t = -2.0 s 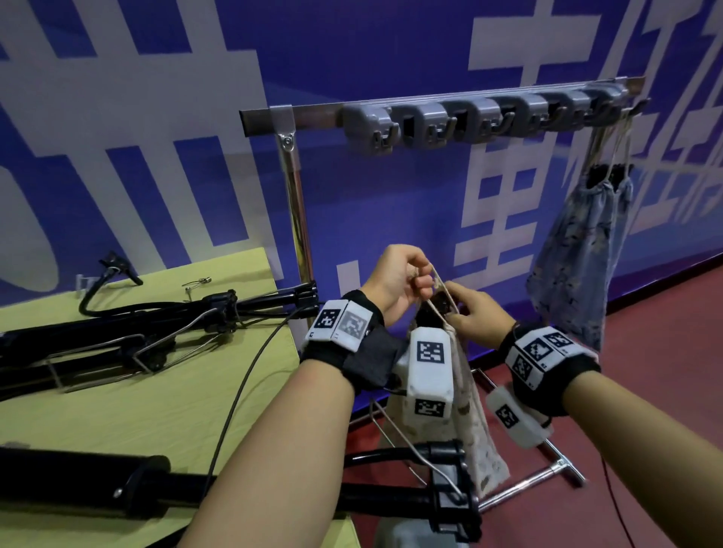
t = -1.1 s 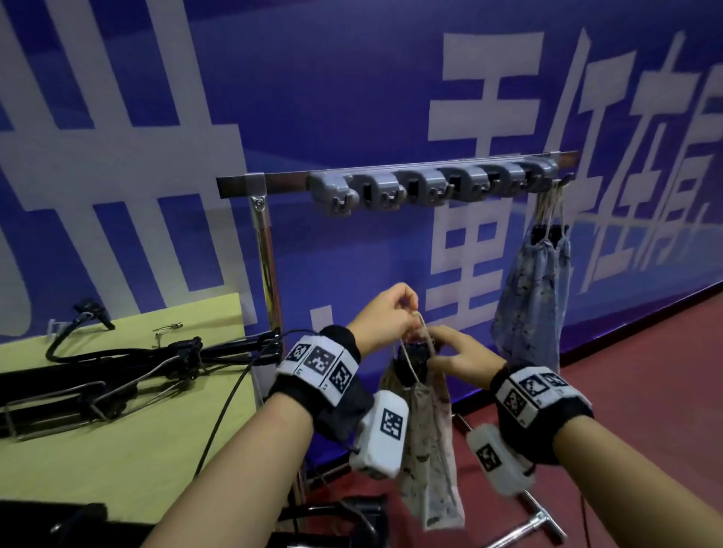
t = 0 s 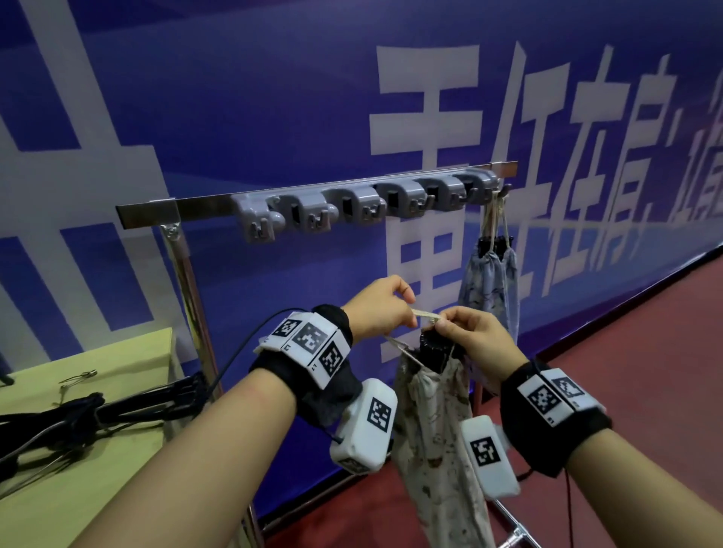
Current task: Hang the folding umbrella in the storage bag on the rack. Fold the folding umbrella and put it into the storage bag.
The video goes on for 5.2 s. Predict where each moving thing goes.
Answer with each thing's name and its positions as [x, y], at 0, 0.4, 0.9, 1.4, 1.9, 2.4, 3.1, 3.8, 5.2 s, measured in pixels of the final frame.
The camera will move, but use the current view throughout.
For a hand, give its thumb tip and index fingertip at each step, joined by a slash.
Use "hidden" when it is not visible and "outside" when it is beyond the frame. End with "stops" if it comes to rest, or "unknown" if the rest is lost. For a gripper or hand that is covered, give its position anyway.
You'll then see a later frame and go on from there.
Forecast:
cream patterned drawstring bag with contents: [438, 452] [475, 424] [488, 338] [493, 348] [445, 317] [480, 370] [480, 370] hidden hidden
black bicycle pump with hose: [56, 427] [56, 427] [56, 427] [56, 427] [56, 427] [56, 427] [56, 427] [56, 427] outside
left hand: [415, 320]/[413, 303] [428, 276]/[442, 255] [452, 221]/[459, 179] [449, 250]/[470, 212] [414, 245]/[430, 221] [335, 202]/[354, 174] [75, 246]/[47, 201] outside outside
right hand: [431, 323]/[433, 327] [462, 257]/[461, 262] [485, 189]/[485, 192] [461, 223]/[463, 229] [469, 235]/[462, 236] [395, 209]/[390, 206] [170, 255]/[188, 233] outside [25, 437]/[41, 415]

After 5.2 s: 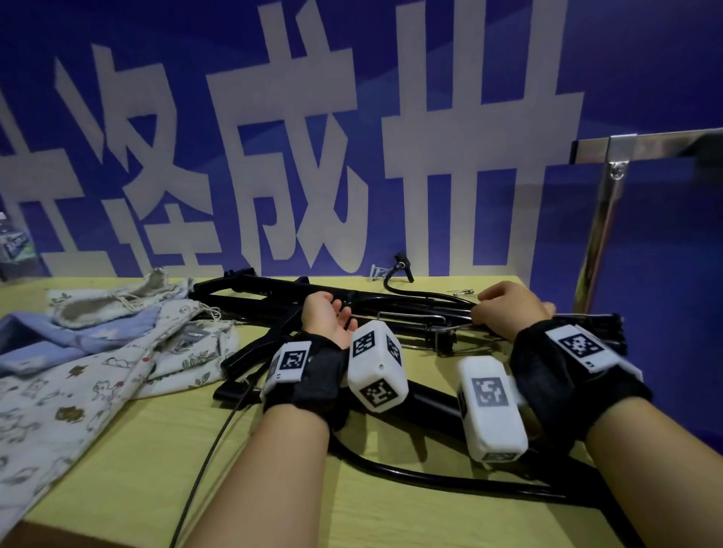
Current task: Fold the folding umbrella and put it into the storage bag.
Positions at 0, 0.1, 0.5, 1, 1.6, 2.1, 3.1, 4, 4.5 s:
black bicycle pump with hose: [371, 305] [370, 304] [375, 297] [357, 280] [350, 266] [349, 281] [343, 263] [346, 284] [342, 284]
left hand: [334, 300]/[341, 299] [341, 300]/[343, 301] [350, 298]/[354, 297] [326, 268]/[349, 278] [314, 280]/[301, 267] [294, 284]/[299, 260] [262, 254]/[283, 249] [242, 259]/[254, 269] [268, 264]/[279, 275]
right hand: [481, 314]/[480, 304] [482, 316]/[490, 303] [480, 288]/[467, 281] [500, 258]/[503, 238] [526, 252]/[532, 233] [513, 262]/[519, 243] [549, 244]/[562, 227] [556, 259]/[576, 263] [556, 277]/[575, 281]

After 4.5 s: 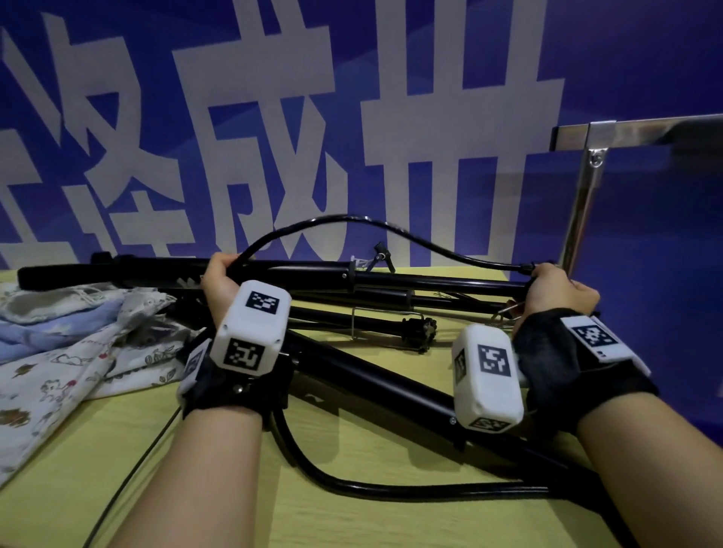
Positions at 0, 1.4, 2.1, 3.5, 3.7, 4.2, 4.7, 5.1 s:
black bicycle pump with hose: [322, 276] [349, 273] [359, 274] [363, 275] [362, 275] [367, 281] [374, 284] [385, 275]
left hand: [238, 253]/[249, 264] [259, 230]/[280, 248] [242, 252]/[253, 261] [283, 253]/[279, 268] [283, 253]/[283, 267] [295, 250]/[294, 262] [303, 257]/[300, 269] [268, 239]/[297, 242]
right hand: [535, 266]/[554, 270] [527, 267]/[537, 271] [575, 253]/[590, 258] [501, 259]/[528, 266] [490, 262]/[511, 268] [470, 278]/[484, 279] [461, 274]/[481, 284] [497, 264]/[517, 265]

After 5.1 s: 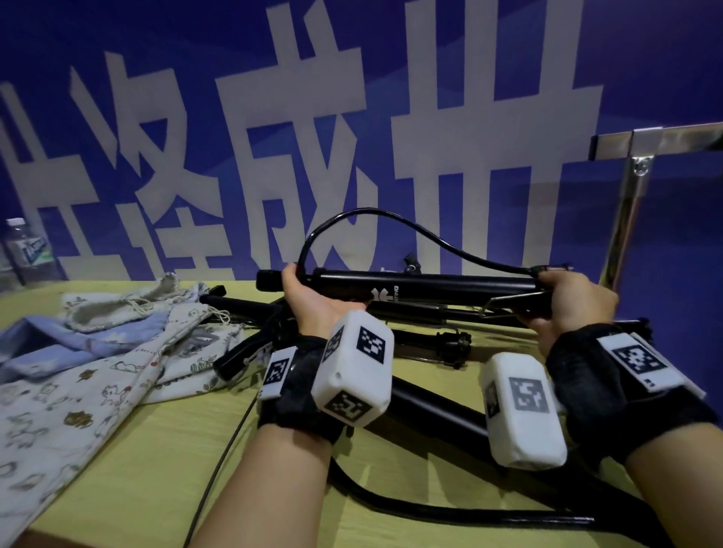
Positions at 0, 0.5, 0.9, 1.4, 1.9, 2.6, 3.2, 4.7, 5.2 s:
black bicycle pump with hose: [418, 288] [469, 280] [519, 278] [568, 279] [576, 274] [574, 270] [564, 269] [491, 293] [528, 358]
left hand: [304, 253]/[332, 256] [360, 253]/[360, 248] [406, 254]/[404, 240] [407, 254]/[444, 272] [358, 245]/[363, 257] [384, 279]/[385, 285] [377, 262]/[381, 256] [377, 280]/[369, 277] [392, 307]/[399, 294]
right hand: [534, 277]/[556, 277] [514, 265]/[514, 272] [509, 257]/[513, 271] [534, 258]/[560, 277] [530, 264]/[556, 270] [521, 262]/[544, 264] [513, 263]/[532, 266] [506, 289]/[498, 298] [518, 227]/[514, 230]

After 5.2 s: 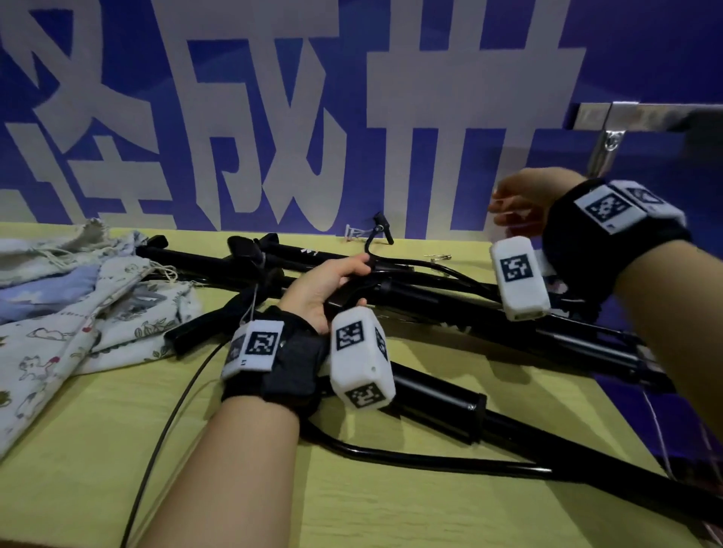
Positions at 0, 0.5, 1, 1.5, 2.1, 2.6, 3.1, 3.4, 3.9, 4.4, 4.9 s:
black bicycle pump with hose: [497, 324] [487, 323] [485, 319] [479, 316] [500, 319] [456, 312] [427, 318] [415, 322] [410, 311] [401, 324] [393, 335]
small metal inflation needle: [439, 258] [439, 258] hidden hidden [434, 179] [420, 219] [405, 260] [409, 258] [425, 250] [419, 251] [384, 226]
left hand: [367, 271]/[373, 257] [372, 266]/[378, 257] [374, 267]/[380, 258] [375, 267]/[379, 257] [362, 259]/[369, 261] [314, 257]/[312, 266] [257, 233]/[256, 237] [251, 217]/[223, 245] [257, 221]/[251, 226] [286, 229]/[296, 229] [303, 213]/[301, 236]
right hand: [496, 194]/[493, 198] [461, 248]/[459, 249] [454, 254]/[448, 256] [462, 260]/[453, 263] [446, 197]/[441, 208] [401, 255]/[392, 263] [402, 277]/[390, 281] [407, 276]/[390, 281] [416, 261]/[407, 270] [422, 267]/[401, 266] [383, 233]/[378, 243]

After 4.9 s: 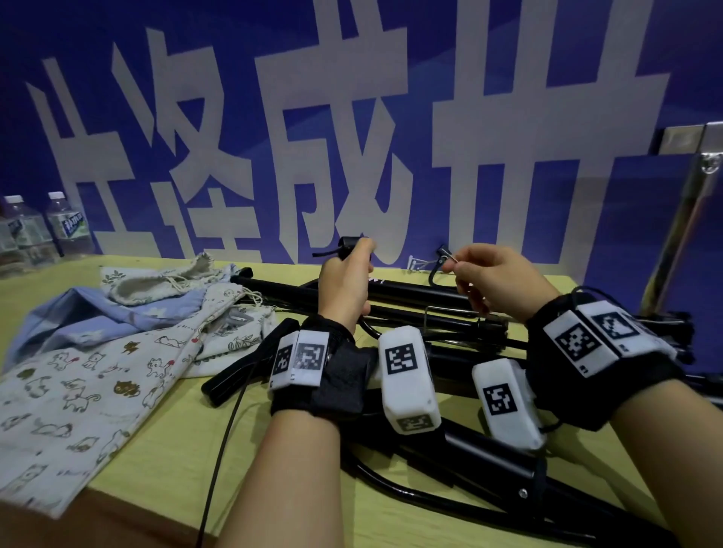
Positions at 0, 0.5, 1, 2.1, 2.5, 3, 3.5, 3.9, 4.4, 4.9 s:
black bicycle pump with hose: [458, 364] [460, 363] [458, 364] [474, 363] [477, 362] [479, 361] [480, 359] [478, 356] stops
small metal inflation needle: [448, 255] [449, 261] [442, 276] [438, 281] [439, 280] [438, 280] hidden hidden hidden hidden
left hand: [372, 245]/[370, 265] [399, 249]/[403, 266] [404, 259]/[409, 276] [431, 266]/[429, 280] [421, 262]/[430, 278] [425, 260]/[419, 276] [423, 264]/[418, 287] [411, 262]/[406, 277] [421, 268]/[419, 282] [430, 271]/[432, 287]
right hand: [448, 262]/[442, 272] [452, 266]/[441, 272] [447, 273]/[444, 280] [440, 273]/[440, 280] [440, 272]/[442, 278] [433, 262]/[444, 265] [446, 274]/[428, 284] [450, 274]/[423, 286] [451, 260]/[449, 293] [456, 276]/[464, 294]

